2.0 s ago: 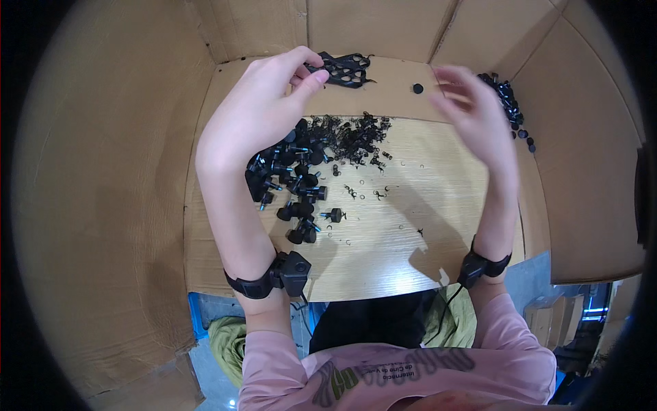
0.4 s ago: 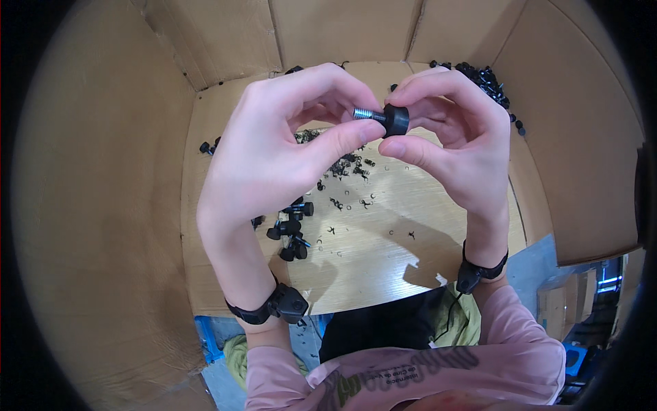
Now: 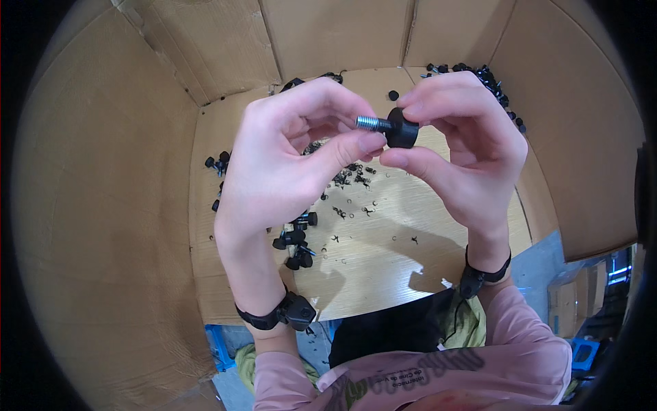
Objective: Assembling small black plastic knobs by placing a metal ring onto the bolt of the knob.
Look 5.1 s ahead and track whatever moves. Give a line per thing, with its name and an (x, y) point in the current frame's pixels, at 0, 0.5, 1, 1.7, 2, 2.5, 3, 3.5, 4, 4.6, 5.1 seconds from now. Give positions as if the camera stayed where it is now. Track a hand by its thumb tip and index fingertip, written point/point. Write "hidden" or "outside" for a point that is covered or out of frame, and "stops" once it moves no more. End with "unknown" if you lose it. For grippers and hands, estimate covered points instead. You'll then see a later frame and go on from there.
black knob with threaded bolt: (395, 127) (405, 122) (413, 115) (421, 107) (414, 116) (412, 121) (420, 128) (414, 123) (409, 121) (406, 123) (402, 121)
left hand: (374, 141)/(369, 118) (378, 138)/(378, 128) (382, 127)/(382, 125) (380, 113)/(375, 85) (391, 128)/(385, 93) (395, 134)/(386, 97) (391, 137)/(395, 103) (365, 121)/(382, 99) (384, 133)/(391, 108) (382, 133)/(385, 112) (390, 139)/(385, 111)
right hand: (392, 162)/(414, 108) (402, 163)/(427, 104) (409, 145)/(434, 119) (416, 137)/(435, 86) (410, 149)/(434, 97) (407, 155)/(432, 103) (419, 161)/(435, 101) (415, 158)/(429, 117) (416, 152)/(424, 132) (417, 150)/(417, 113) (414, 148)/(414, 106)

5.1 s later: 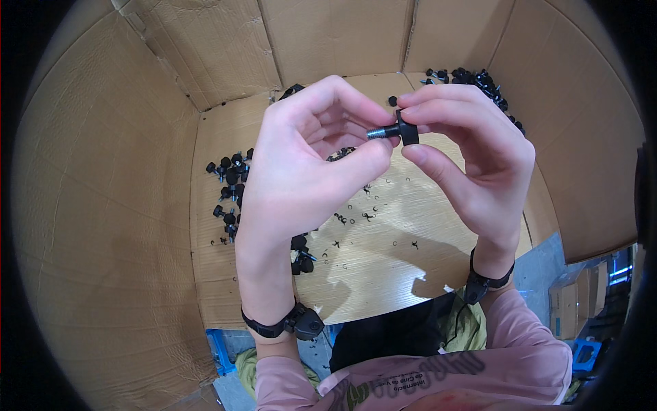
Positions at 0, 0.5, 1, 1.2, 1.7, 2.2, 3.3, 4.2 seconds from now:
black knob with threaded bolt: (401, 128) (411, 130) (407, 117) (406, 120) (421, 112) (456, 91) (429, 111) (413, 123)
left hand: (389, 146)/(384, 118) (375, 137)/(381, 104) (374, 127)/(381, 99) (365, 122)/(370, 108) (365, 98)/(352, 92) (260, 80)/(256, 83) (405, 125)/(399, 99) (382, 129)/(384, 117)
right hand: (414, 155)/(413, 113) (425, 155)/(421, 110) (420, 142)/(424, 101) (416, 146)/(419, 110) (435, 130)/(436, 88) (464, 114)/(473, 77) (446, 124)/(441, 83) (419, 150)/(422, 107)

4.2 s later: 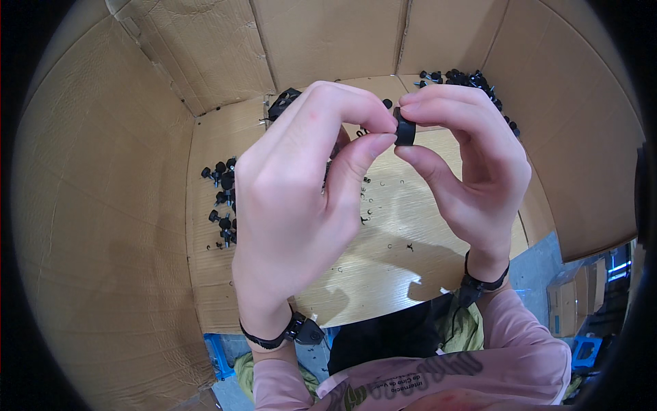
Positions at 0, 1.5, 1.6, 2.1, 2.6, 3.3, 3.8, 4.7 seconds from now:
black knob with threaded bolt: hidden hidden hidden hidden hidden (332, 213) (366, 142) (388, 151)
left hand: (372, 134)/(374, 123) (296, 139)/(300, 124) (299, 143)/(304, 126) (283, 146)/(299, 119) (294, 146)/(291, 122) (287, 140)/(296, 114) (342, 164)/(349, 124) (355, 162)/(361, 144)
right hand: (411, 154)/(412, 112) (387, 126)/(391, 100) (344, 188)/(340, 162) (307, 263)/(296, 245) (319, 269)/(307, 254) (347, 216)/(334, 203) (375, 158)/(371, 121) (396, 178)/(391, 125)

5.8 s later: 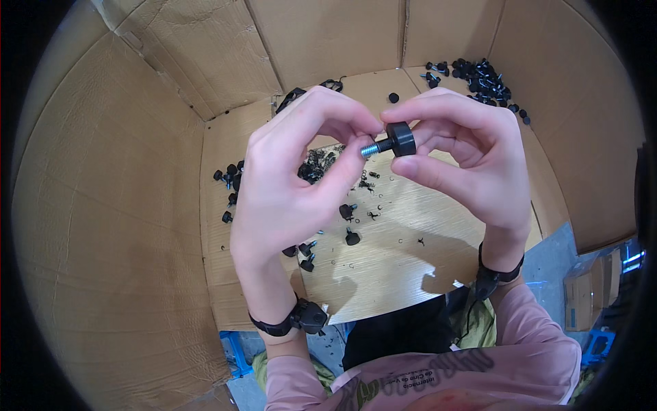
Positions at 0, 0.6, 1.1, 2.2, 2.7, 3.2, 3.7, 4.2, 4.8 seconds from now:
black knob with threaded bolt: (395, 142) (411, 121) (399, 131) (427, 108) (421, 100) (430, 114) (451, 88) (468, 65) (416, 110)
left hand: (358, 147)/(364, 124) (366, 151)/(365, 119) (360, 160)/(372, 133) (362, 132)/(360, 122) (290, 80)/(311, 70) (170, 106)/(189, 79) (116, 153)/(120, 138) (144, 122)/(151, 107) (398, 124)/(390, 106)
right hand: (404, 169)/(394, 114) (412, 154)/(418, 89) (402, 165)/(403, 102) (424, 136)/(429, 79) (418, 133)/(423, 82) (429, 142)/(437, 87) (455, 105)/(457, 67) (471, 81)/(470, 49) (417, 134)/(416, 88)

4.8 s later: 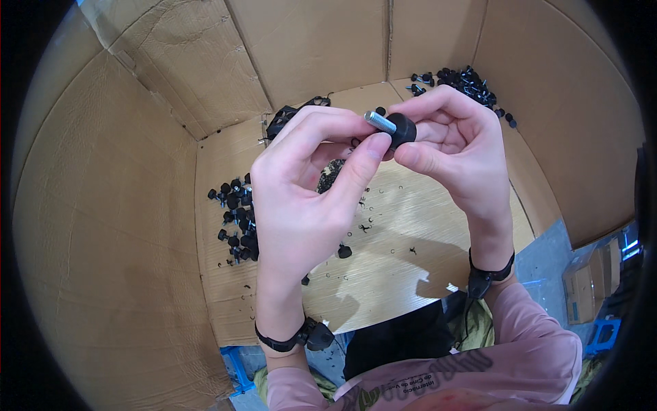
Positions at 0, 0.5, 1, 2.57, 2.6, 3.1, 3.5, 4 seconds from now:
black knob with threaded bolt: (396, 128) (387, 137) (400, 153) hidden hidden hidden hidden hidden
black knob with threaded bolt: (305, 281) (305, 281) (305, 281) (312, 154) (311, 156) (333, 157) (347, 165) (339, 158)
left hand: (380, 143)/(372, 127) (357, 125)/(347, 121) (276, 114)/(272, 113) (328, 157)/(321, 121) (332, 160)/(323, 122) (346, 161)/(341, 132) (337, 161)/(342, 136) (335, 164)/(336, 133)
right hand: (398, 151)/(396, 107) (410, 140)/(384, 121) (425, 128)/(368, 159) (362, 143)/(342, 114) (363, 145)/(343, 115) (389, 128)/(357, 121) (393, 140)/(364, 128) (396, 163)/(383, 129)

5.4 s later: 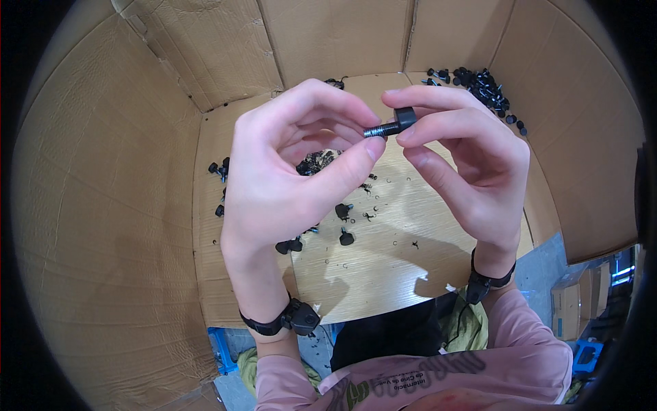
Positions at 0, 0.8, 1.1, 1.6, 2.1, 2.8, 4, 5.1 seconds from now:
left hand: (370, 142)/(368, 113) (365, 151)/(364, 118) (355, 136)/(357, 112) (362, 135)/(369, 117) (365, 146)/(367, 122) (331, 112)/(342, 97) (370, 152)/(371, 123) (371, 142)/(372, 122)
right hand: (415, 157)/(409, 139) (417, 159)/(411, 148) (414, 162)/(405, 154) (414, 160)/(406, 146) (414, 159)/(406, 149) (419, 154)/(408, 130) (411, 161)/(402, 146) (412, 161)/(403, 147)

